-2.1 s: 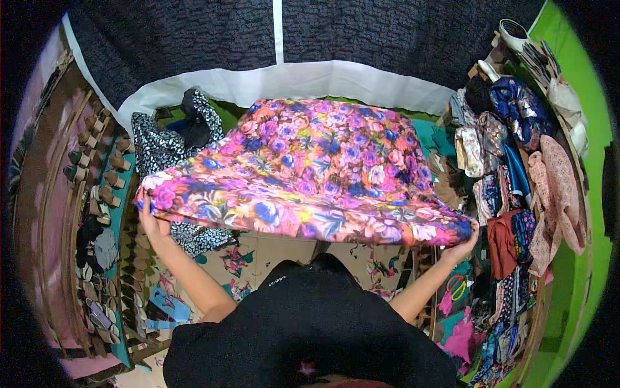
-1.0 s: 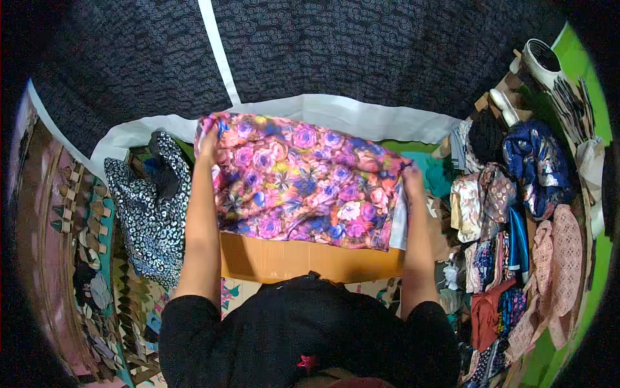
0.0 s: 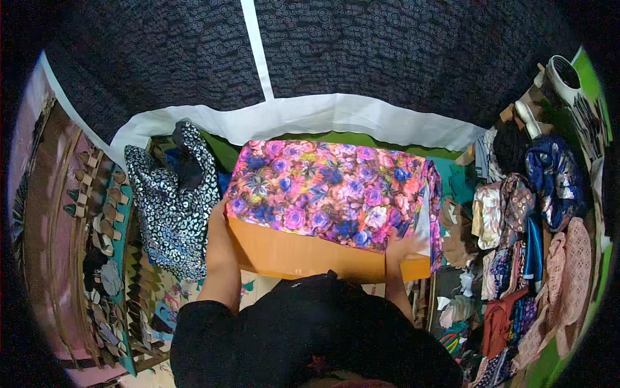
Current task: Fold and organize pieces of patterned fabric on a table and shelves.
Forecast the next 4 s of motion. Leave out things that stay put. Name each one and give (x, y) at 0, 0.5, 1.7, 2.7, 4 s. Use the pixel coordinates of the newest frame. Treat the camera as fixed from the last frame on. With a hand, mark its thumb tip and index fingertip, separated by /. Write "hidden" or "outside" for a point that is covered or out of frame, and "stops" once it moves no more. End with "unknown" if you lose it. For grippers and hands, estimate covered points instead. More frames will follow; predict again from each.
pink floral fabric with white backing: (329, 194) (319, 189) (373, 186) (366, 214) (310, 214)
left hand: (221, 192)/(229, 198) (198, 195)/(203, 189) (414, 239)/(427, 226) (302, 216)/(300, 219) (260, 157)/(263, 150)
right hand: (392, 228)/(420, 229) (331, 241)/(335, 221) (418, 255)/(407, 244) (437, 219)/(435, 213) (323, 221)/(328, 208)

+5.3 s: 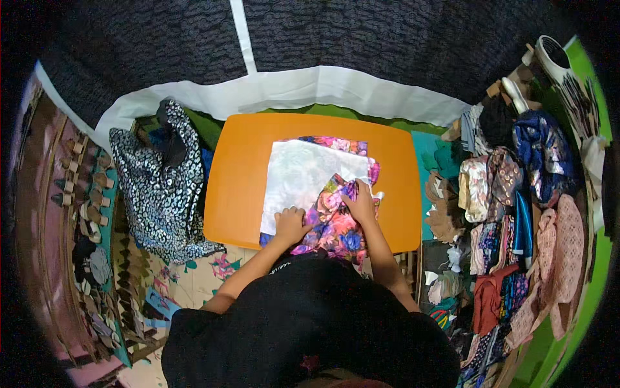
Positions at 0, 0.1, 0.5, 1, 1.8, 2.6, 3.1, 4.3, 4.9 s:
pink floral fabric with white backing: (320, 197) (320, 199) (317, 199) (313, 198) (321, 197) (322, 189) (335, 178) (360, 120) (334, 192)
left hand: (312, 224)/(303, 217) (311, 221)/(305, 216) (290, 193)/(285, 195) (264, 212)/(260, 208) (264, 218)/(261, 206) (288, 203)/(285, 196) (354, 207)/(345, 182) (329, 146)/(331, 122) (309, 215)/(320, 203)
right hand: (347, 196)/(357, 183) (345, 194)/(353, 183) (338, 147)/(339, 137) (332, 189)/(346, 175) (395, 180)/(395, 178) (316, 217)/(322, 194) (379, 188)/(364, 189) (367, 154)/(375, 142) (339, 225)/(336, 196)

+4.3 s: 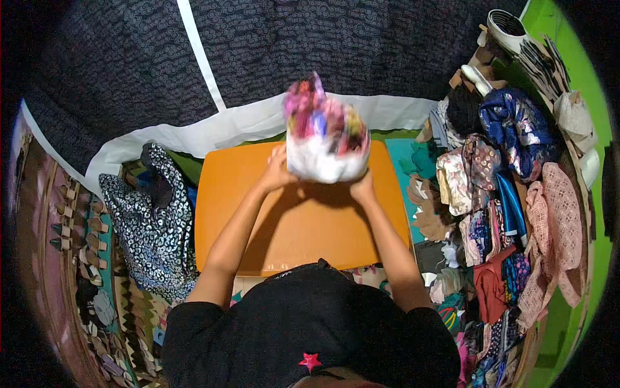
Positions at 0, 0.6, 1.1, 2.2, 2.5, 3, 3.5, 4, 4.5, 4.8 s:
pink floral fabric with white backing: (325, 141) (314, 214) (318, 208) (320, 196) (319, 211) (321, 221) (315, 274) (324, 325) (410, 381) outside
left hand: (299, 171)/(297, 148) (294, 240)/(303, 227) (303, 213)/(301, 206) (303, 179)/(301, 167) (316, 214)/(314, 196) (319, 215)/(316, 198) (319, 252)/(323, 235) (307, 295)/(303, 288) (398, 359)/(403, 345) outside/(466, 373)
right hand: (339, 172)/(345, 159) (326, 245)/(317, 218) (328, 226)/(328, 215) (317, 173)/(331, 145) (319, 209)/(326, 191) (322, 210)/(330, 194) (322, 247)/(337, 234) (341, 305)/(328, 305) (412, 366)/(405, 355) outside

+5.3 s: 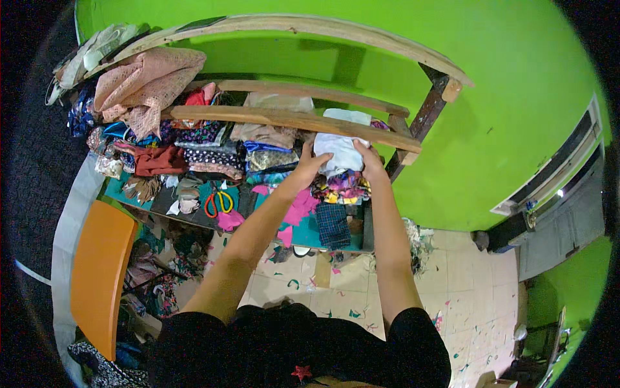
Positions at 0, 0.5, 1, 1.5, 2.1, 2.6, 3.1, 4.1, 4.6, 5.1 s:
pink floral fabric with white backing: (342, 147) (335, 146) (336, 173) (336, 173) hidden hidden hidden hidden hidden hidden
black and silver leopard-print fabric: (105, 371) (105, 371) (105, 371) (105, 371) (105, 371) (105, 371) outside hidden hidden hidden
left hand: (332, 155)/(321, 140) (334, 166)/(318, 147) (232, 254)/(233, 248) (155, 370)/(157, 368) (173, 387)/(178, 385) (140, 375)/(146, 378) outside outside outside (115, 387)/outside
right hand: (355, 142)/(354, 141) (345, 138)/(350, 134) (293, 203)/(307, 189) (169, 351)/(162, 347) (152, 372)/(152, 372) (130, 357)/(121, 354) (133, 362)/(124, 358) (121, 379)/(106, 372) (110, 377)/(98, 376) (112, 360)/(110, 361)

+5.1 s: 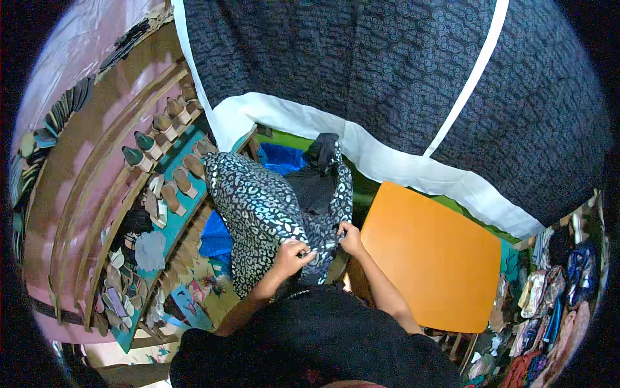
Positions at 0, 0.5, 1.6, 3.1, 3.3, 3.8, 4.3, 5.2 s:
black and silver leopard-print fabric: (276, 213) (285, 221) (313, 227) (450, 224) (415, 246) (414, 255) (416, 259) (412, 255)
left hand: (313, 253)/(306, 251) (248, 251)/(235, 242) (237, 238)/(234, 246) (525, 270)/(524, 261) (467, 293)/(466, 277) (470, 302)/(468, 285) (424, 239)/(416, 222) (410, 249)/(406, 236)
right hand: (343, 235)/(342, 232) (352, 223)/(363, 226) (381, 260)/(387, 257) (437, 256)/(432, 248) (434, 282)/(430, 274) (429, 290)/(428, 280) (430, 290)/(431, 279) (436, 301)/(444, 291)

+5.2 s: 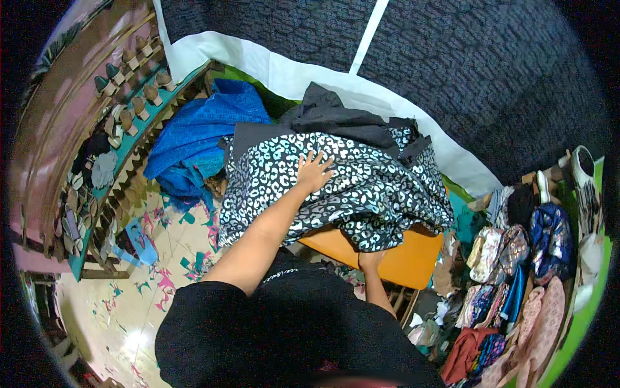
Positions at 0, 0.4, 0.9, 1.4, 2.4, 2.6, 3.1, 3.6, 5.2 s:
black and silver leopard-print fabric: (334, 179) (337, 176) (336, 178) (341, 176) (336, 175) (337, 178) (333, 194) (333, 199) (328, 207)
left hand: (332, 172)/(331, 159) (306, 176)/(293, 146) (287, 176)/(268, 139) (283, 178)/(277, 132) (289, 175)/(271, 135) (294, 165)/(282, 153) (319, 235)/(322, 223) (317, 241)/(320, 230) (309, 275)/(310, 263)
right hand: (364, 242)/(374, 233) (356, 252)/(367, 247) (337, 273)/(349, 262) (342, 266)/(347, 259) (341, 262)/(347, 259) (344, 260)/(348, 258) (354, 260)/(358, 256) (362, 262)/(357, 259) (339, 271)/(348, 268)

